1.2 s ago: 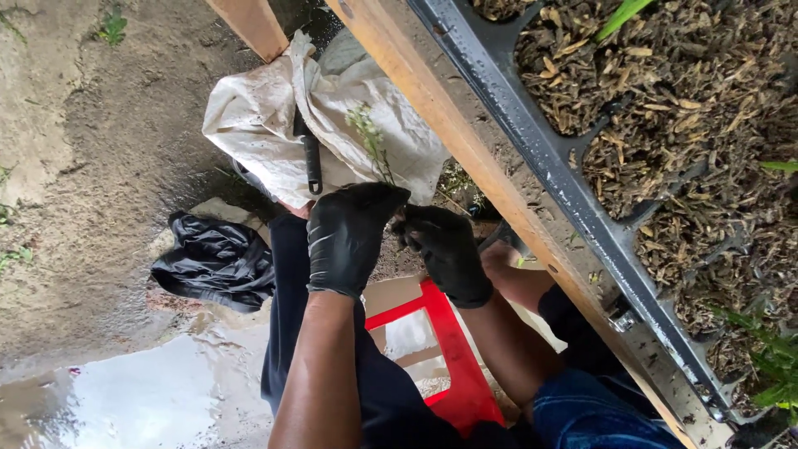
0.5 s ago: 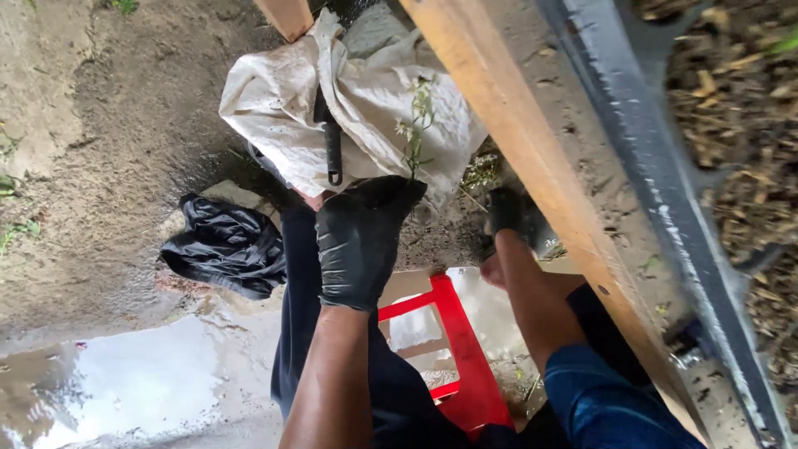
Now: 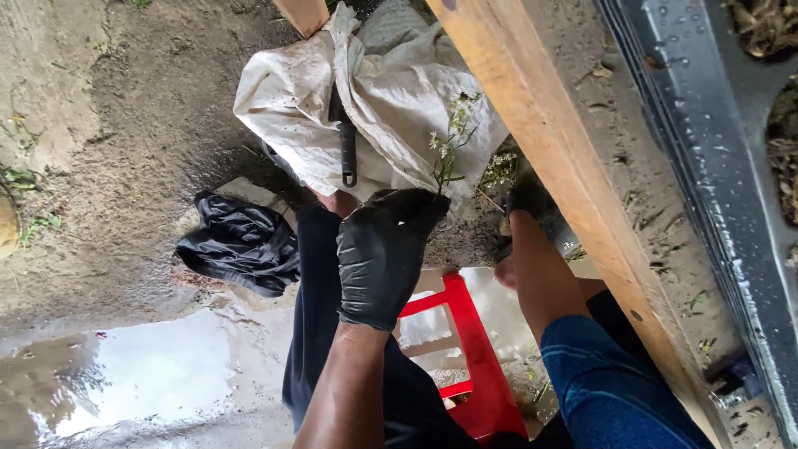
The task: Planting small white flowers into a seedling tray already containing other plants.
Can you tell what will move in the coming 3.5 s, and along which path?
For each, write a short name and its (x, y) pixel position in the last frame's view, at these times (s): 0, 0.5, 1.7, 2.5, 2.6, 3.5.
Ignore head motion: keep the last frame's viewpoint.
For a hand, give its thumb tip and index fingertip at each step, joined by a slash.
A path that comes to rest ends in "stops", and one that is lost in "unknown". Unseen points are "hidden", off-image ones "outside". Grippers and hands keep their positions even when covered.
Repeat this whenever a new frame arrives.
small white flower sprig: (451, 143) (453, 145) (455, 150) (374, 195) (371, 206) outside
small purple flower sprig: hidden hidden hidden (467, 220) (460, 238) outside
left hand: (445, 192)/(430, 185) (447, 205)/(425, 195) (446, 199)/(427, 201) (385, 229)/(369, 217) (388, 265)/(378, 248) outside
right hand: (514, 187)/(525, 186) (518, 191)/(510, 185) (514, 209)/(524, 203) (464, 263)/(469, 245) (467, 282)/(474, 258) outside

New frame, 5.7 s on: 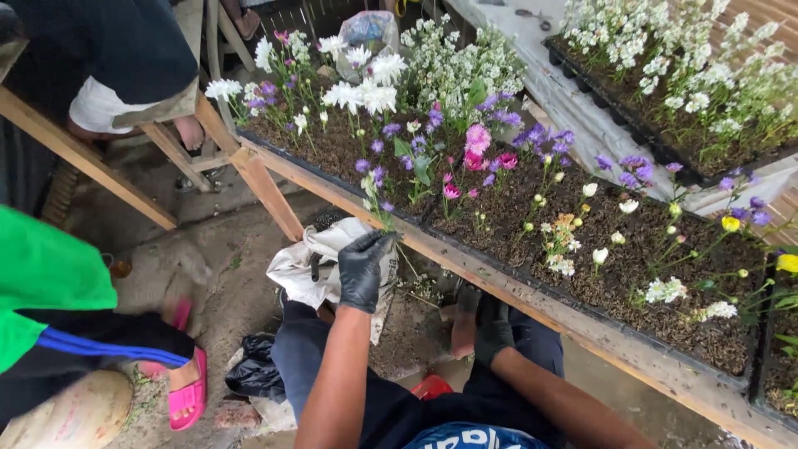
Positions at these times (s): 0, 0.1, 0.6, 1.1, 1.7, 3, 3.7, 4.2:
small white flower sprig: (374, 202) (376, 204) (405, 216) (431, 226) (520, 269) (717, 321) (775, 353) (753, 343)
small purple flower sprig: (387, 213) (388, 216) (417, 231) (455, 245) (518, 289) (711, 294) outside (790, 339)
left hand: (396, 231)/(388, 229) (397, 235)/(389, 234) (421, 255)/(416, 246) (449, 263)/(438, 256) (533, 307)/(521, 291) (718, 371)/(700, 352) (740, 364)/(730, 351) (716, 353)/(706, 347)
right hand: (467, 352)/(465, 347) (458, 350)/(460, 346) (448, 303)/(444, 289) (460, 283)/(463, 279) (534, 306)/(541, 299) (663, 376)/(674, 373) (729, 356)/(725, 368) (731, 360)/(732, 363)

